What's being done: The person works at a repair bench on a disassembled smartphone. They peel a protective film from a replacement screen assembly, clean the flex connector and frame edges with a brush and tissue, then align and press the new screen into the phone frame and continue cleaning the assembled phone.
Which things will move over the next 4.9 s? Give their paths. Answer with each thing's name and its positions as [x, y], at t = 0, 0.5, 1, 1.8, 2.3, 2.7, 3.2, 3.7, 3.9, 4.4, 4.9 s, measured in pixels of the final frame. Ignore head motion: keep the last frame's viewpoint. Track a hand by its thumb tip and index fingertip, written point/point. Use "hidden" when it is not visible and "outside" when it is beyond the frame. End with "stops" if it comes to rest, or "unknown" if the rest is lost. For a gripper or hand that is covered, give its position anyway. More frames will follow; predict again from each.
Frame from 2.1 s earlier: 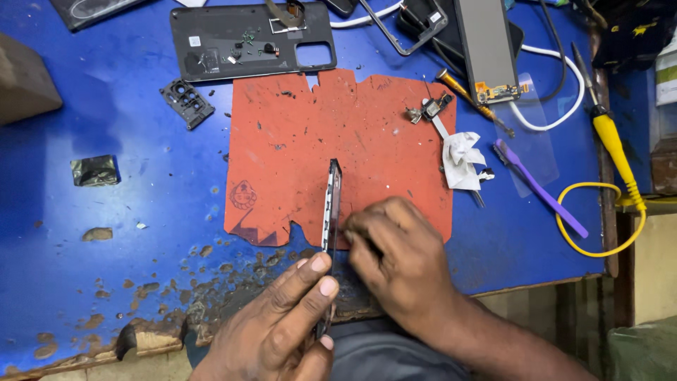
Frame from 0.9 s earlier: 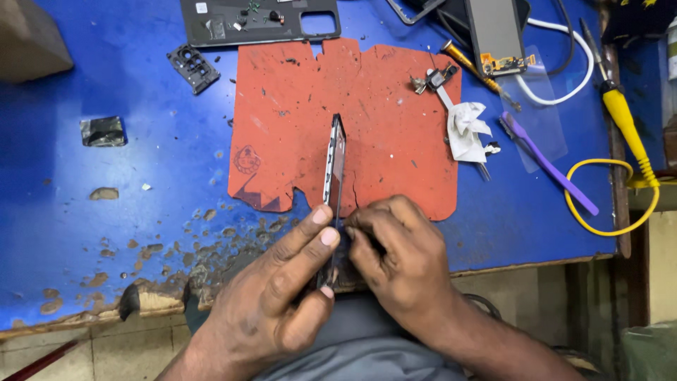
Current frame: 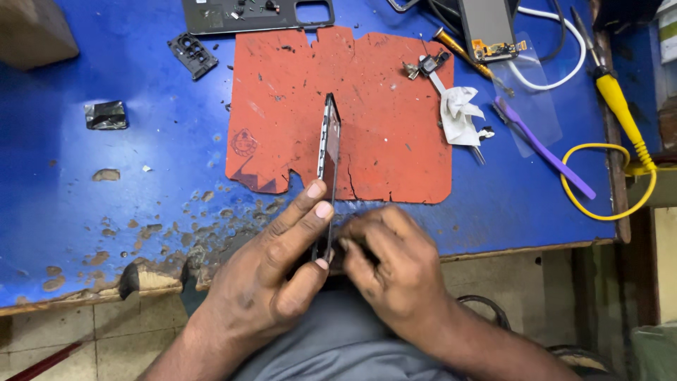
smartphone frame with orange and silver face: [328, 175] [328, 176] [286, 170] [249, 139] [110, 85] [129, 84] [139, 95] [159, 119] [212, 130] [153, 111] [172, 120]
purple toothbrush: [545, 148] [545, 148] [545, 148] [377, 168] [313, 218] [253, 193] [285, 209] [328, 145] [275, 88] [364, 126] [275, 118]
small thin metal blade: [341, 241] [349, 268] [393, 184] [397, 182] [401, 181] [401, 181] [401, 181] hidden hidden hidden hidden
left hand: [320, 250]/[314, 258] [321, 254]/[313, 260] [310, 246]/[219, 188] [121, 97]/[213, 24] outside outside outside outside [11, 82]/[178, 3] outside outside/[135, 9]
right hand: [348, 250]/[349, 234] [344, 273]/[344, 262] [416, 193]/[412, 182] [386, 184]/[392, 167] [317, 228]/[311, 220] [278, 213]/[268, 196] [301, 218]/[302, 208] [336, 155]/[343, 147] [305, 119]/[303, 100] [376, 147]/[378, 132] [293, 144]/[282, 122]

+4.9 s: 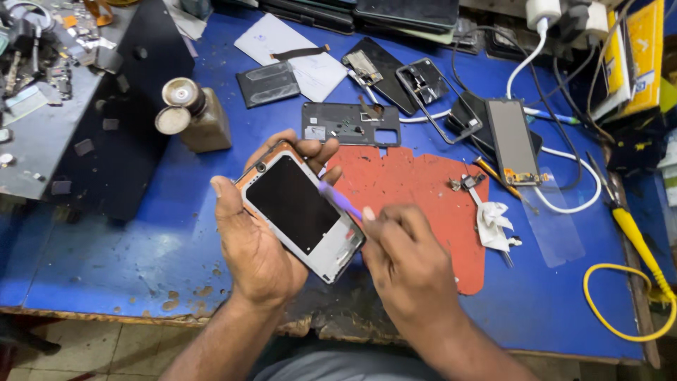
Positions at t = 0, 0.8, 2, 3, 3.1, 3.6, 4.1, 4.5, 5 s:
smartphone frame with orange and silver face: [300, 211] [322, 215] [305, 217] [331, 229] [338, 232] [321, 228] [325, 232] [335, 250] [335, 252]
purple toothbrush: [363, 217] [374, 218] [380, 241] [524, 261] stops
left hand: [214, 184]/[294, 144] [229, 165]/[317, 126] [206, 181]/[295, 154] [254, 178]/[324, 148] [260, 184]/[333, 153] [247, 179]/[316, 152] [249, 180]/[317, 155] [258, 200]/[328, 171] [262, 198]/[336, 167]
right hand: [366, 233]/[363, 218] [381, 235]/[382, 224] [389, 266]/[392, 251] [435, 278]/[438, 258] [396, 275]/[399, 263] [411, 260]/[419, 256] [404, 276]/[399, 264] [379, 258]/[396, 279] [425, 276]/[429, 262]

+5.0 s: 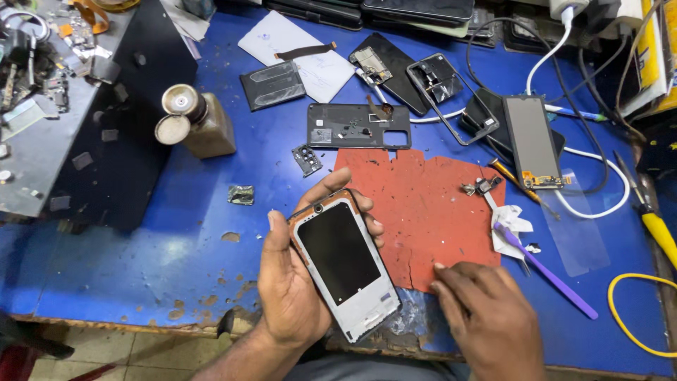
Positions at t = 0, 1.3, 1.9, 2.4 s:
smartphone frame with orange and silver face: [344, 265] [378, 290] [389, 277] [357, 265]
small thin metal blade: hidden [441, 297] [434, 276] [349, 265]
left hand: [266, 209]/[345, 173] [301, 254]/[361, 199] [333, 271]/[359, 217] [326, 282]/[351, 234]
right hand: [438, 284]/[443, 270] [449, 304]/[462, 288] [441, 268]/[440, 257] [357, 271]/[361, 257]

